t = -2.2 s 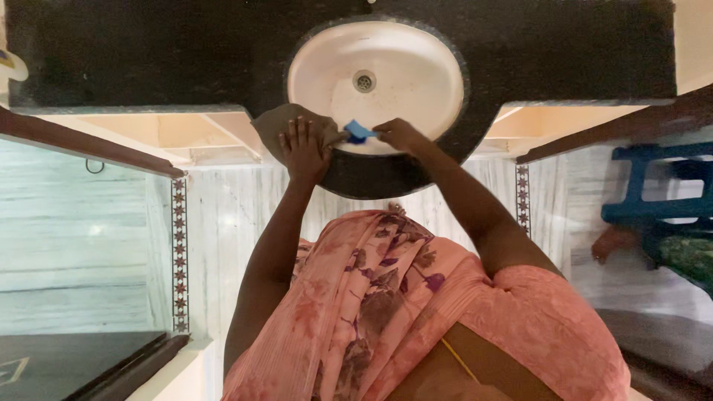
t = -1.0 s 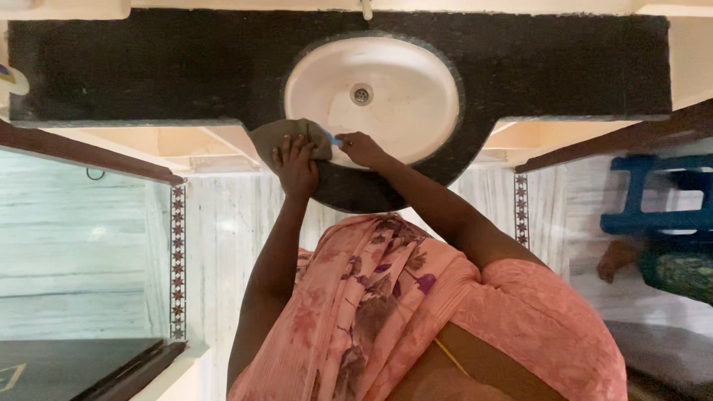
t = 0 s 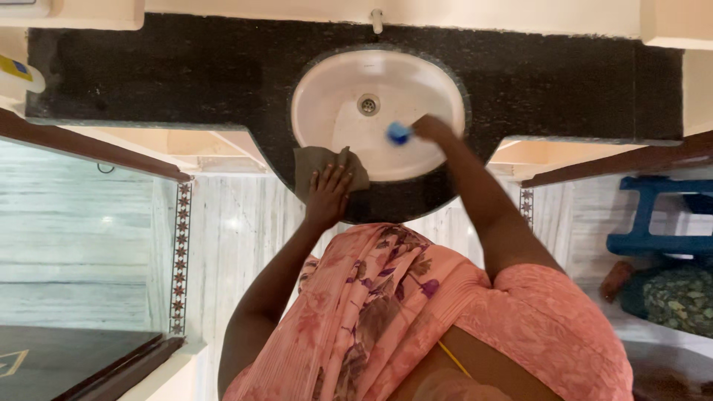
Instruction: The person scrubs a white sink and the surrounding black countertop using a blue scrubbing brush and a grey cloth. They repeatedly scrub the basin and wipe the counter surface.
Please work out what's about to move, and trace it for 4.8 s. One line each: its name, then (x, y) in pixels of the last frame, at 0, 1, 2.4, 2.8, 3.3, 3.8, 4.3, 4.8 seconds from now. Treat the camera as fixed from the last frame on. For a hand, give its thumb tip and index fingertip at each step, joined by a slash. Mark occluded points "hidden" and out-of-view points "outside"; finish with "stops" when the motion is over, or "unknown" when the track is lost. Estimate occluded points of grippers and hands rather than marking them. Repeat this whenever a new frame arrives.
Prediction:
blue scrubbing brush: (400, 134) (415, 100) (420, 140) (346, 147) (429, 118) (362, 155) (416, 139) (426, 141)
grey cloth: (330, 173) (352, 142) (343, 163) (283, 127) (356, 155) (301, 135) (379, 156) (317, 152)
left hand: (347, 194)/(348, 173) (364, 161)/(368, 151) (368, 180)/(365, 166) (305, 153)/(303, 130) (383, 169)/(378, 161) (319, 152)/(315, 137) (405, 167)/(399, 146) (350, 159)/(337, 147)
right hand: (409, 136)/(404, 131) (422, 125)/(420, 104) (433, 144)/(426, 140) (361, 154)/(356, 146) (438, 128)/(440, 128) (380, 160)/(375, 152) (441, 141)/(434, 134) (448, 140)/(440, 133)

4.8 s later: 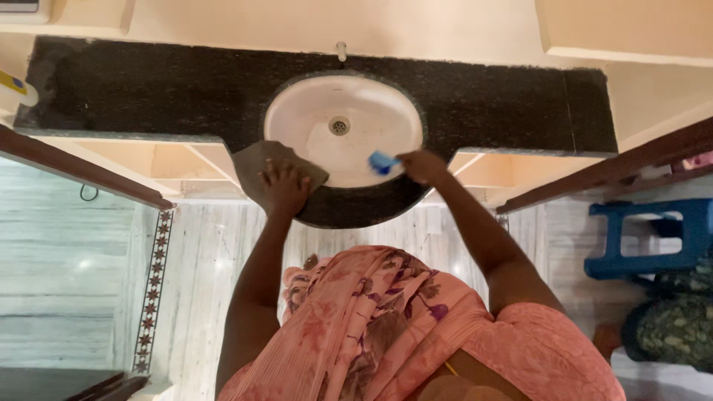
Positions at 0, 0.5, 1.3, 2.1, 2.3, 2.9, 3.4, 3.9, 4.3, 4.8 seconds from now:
blue scrubbing brush: (383, 163) (324, 162) (314, 156) (425, 158) (436, 135) (335, 174) (320, 174) (397, 143) (355, 171) (378, 173)
grey cloth: (276, 170) (277, 166) (288, 161) (388, 149) (403, 174) (258, 172) (260, 143) (331, 179) (263, 159) (313, 185)
left hand: (308, 178)/(297, 166) (301, 176)/(295, 163) (307, 186)/(307, 169) (415, 170)/(417, 156) (403, 193)/(411, 188) (284, 198)/(278, 178) (305, 167)/(290, 149) (359, 189)/(356, 180) (303, 172)/(298, 165) (340, 196)/(335, 183)
right hand: (403, 163)/(396, 156) (338, 172)/(337, 163) (330, 173)/(328, 161) (442, 184)/(444, 170) (452, 165)/(452, 151) (360, 178)/(351, 168) (342, 194)/(339, 181) (406, 164)/(406, 146) (378, 176)/(371, 168) (393, 188)/(392, 172)

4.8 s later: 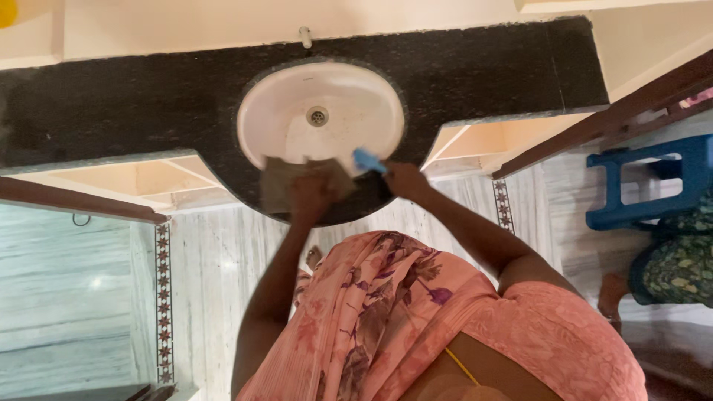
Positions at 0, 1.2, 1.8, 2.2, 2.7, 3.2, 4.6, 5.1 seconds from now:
blue scrubbing brush: (368, 162) (294, 73) (323, 161) (355, 101) (337, 167) (308, 142) (368, 124) (387, 129)
grey cloth: (305, 183) (243, 155) (288, 167) (242, 142) (289, 182) (266, 162) (281, 161) (256, 146)
left hand: (333, 190)/(326, 178) (278, 168)/(264, 155) (322, 177)/(317, 176) (272, 154)/(264, 143) (313, 209)/(309, 181) (299, 173)/(290, 167) (304, 173)/(302, 172) (296, 177)/(295, 151)
right hand: (384, 174)/(381, 159) (319, 88)/(303, 70) (346, 178)/(345, 166) (380, 114)/(369, 101) (357, 173)/(354, 164) (319, 156)/(319, 148) (379, 133)/(381, 128) (403, 144)/(398, 133)

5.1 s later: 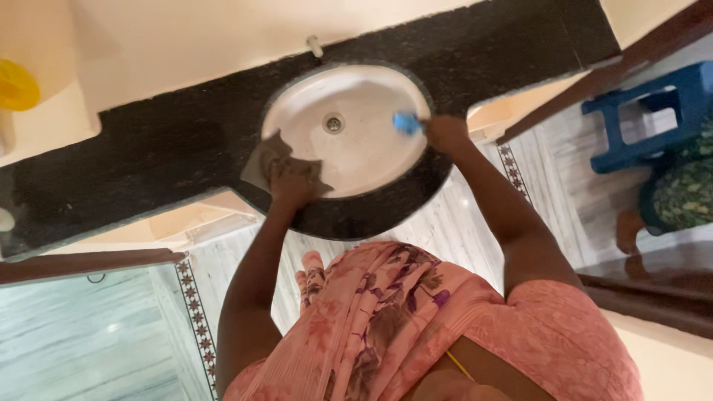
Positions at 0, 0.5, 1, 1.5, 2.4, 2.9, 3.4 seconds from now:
blue scrubbing brush: (407, 123) (399, 166) (405, 95) (386, 164) (243, 173) (243, 162) (259, 109)
grey cloth: (283, 167) (363, 180) (367, 158) (250, 182) (201, 188) (213, 193) (212, 175)
left hand: (328, 189)/(321, 164) (392, 203)/(396, 183) (396, 169)/(393, 149) (273, 197)/(272, 187) (237, 200)/(217, 186) (268, 198)/(232, 177) (260, 183)/(233, 157)
right hand: (425, 134)/(417, 124) (421, 184)/(418, 166) (423, 117)/(420, 99) (413, 165)/(402, 154) (265, 174)/(271, 175) (264, 177)/(264, 168) (277, 127)/(275, 114)

